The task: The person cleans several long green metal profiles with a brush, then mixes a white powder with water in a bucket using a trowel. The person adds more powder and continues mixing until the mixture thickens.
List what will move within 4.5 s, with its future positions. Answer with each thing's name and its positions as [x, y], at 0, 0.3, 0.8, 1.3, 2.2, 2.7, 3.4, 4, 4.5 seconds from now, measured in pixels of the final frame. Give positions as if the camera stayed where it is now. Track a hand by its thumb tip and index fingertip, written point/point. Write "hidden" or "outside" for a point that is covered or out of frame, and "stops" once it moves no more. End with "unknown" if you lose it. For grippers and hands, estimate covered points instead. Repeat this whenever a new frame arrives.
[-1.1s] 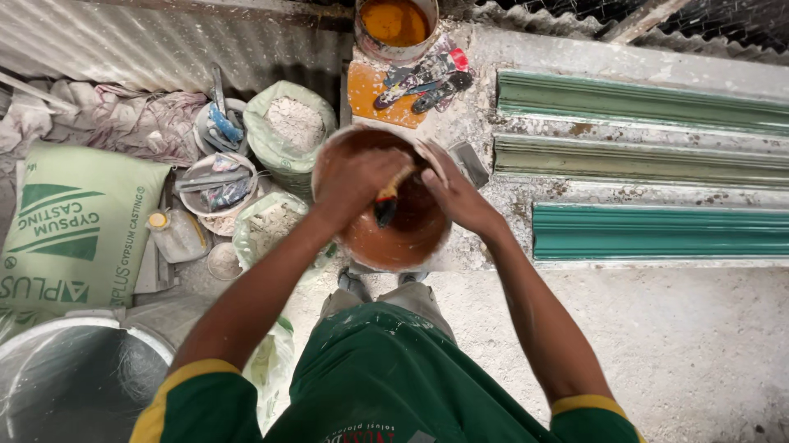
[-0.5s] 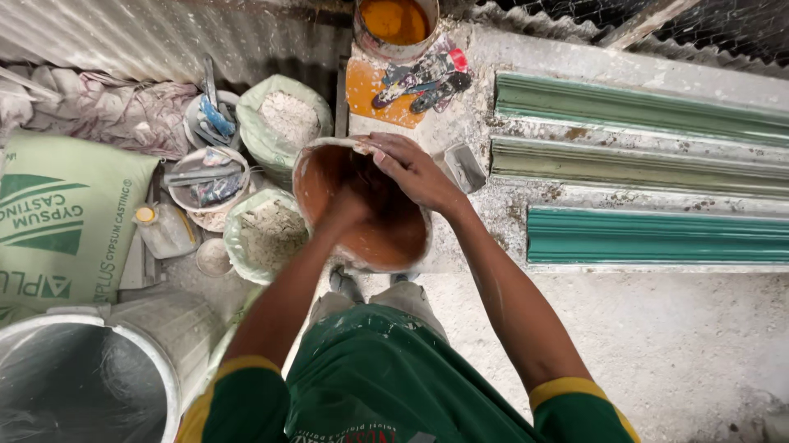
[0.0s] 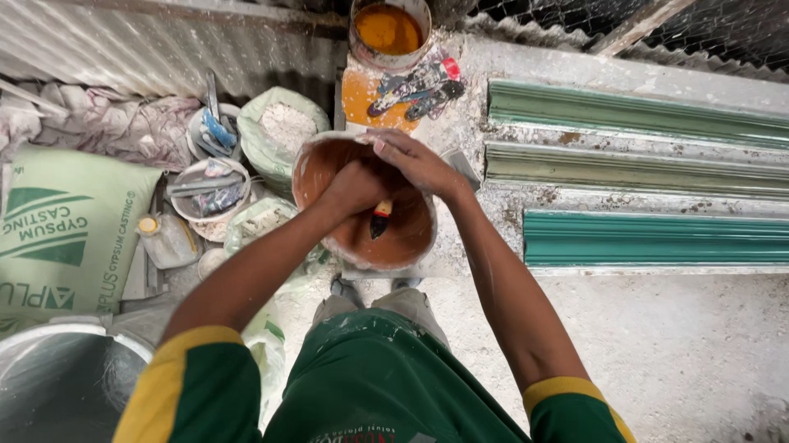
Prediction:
paintbrush with black-tipped handle: [382, 212] [394, 209] [346, 170] [334, 184] [341, 204] [406, 225] [361, 191] [339, 191] [382, 202]
left hand: [391, 191]/[393, 181] [391, 188]/[395, 181] [355, 175]/[344, 164] [320, 202]/[319, 196] [377, 189]/[377, 193] [395, 197]/[397, 180] [396, 201]/[390, 207] [379, 188]/[378, 184] [407, 208]/[409, 212]
right hand: [378, 148]/[364, 143] [371, 145]/[360, 134] [369, 127]/[361, 120] [384, 142]/[372, 135] [377, 156]/[366, 145] [377, 159]/[364, 148] [389, 146]/[374, 137] [383, 142]/[370, 136] [402, 141]/[388, 133]

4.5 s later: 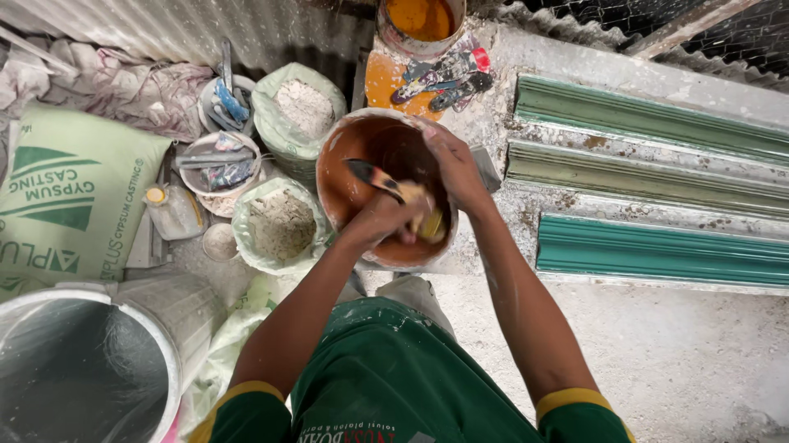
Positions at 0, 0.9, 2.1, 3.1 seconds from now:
orange plastic bucket: [387, 190] [426, 182] [375, 166] hidden
paintbrush with black-tipped handle: [401, 194] [424, 2] hidden hidden
large gray water bucket: [96, 361] [96, 361] [96, 361] outside
left hand: [427, 202]/[427, 207] [444, 9]/[441, 11] [187, 398]/[195, 394] outside
right hand: [428, 133]/[413, 123] [483, 186]/[480, 173] [280, 290]/[271, 275] [142, 347]/[148, 309]

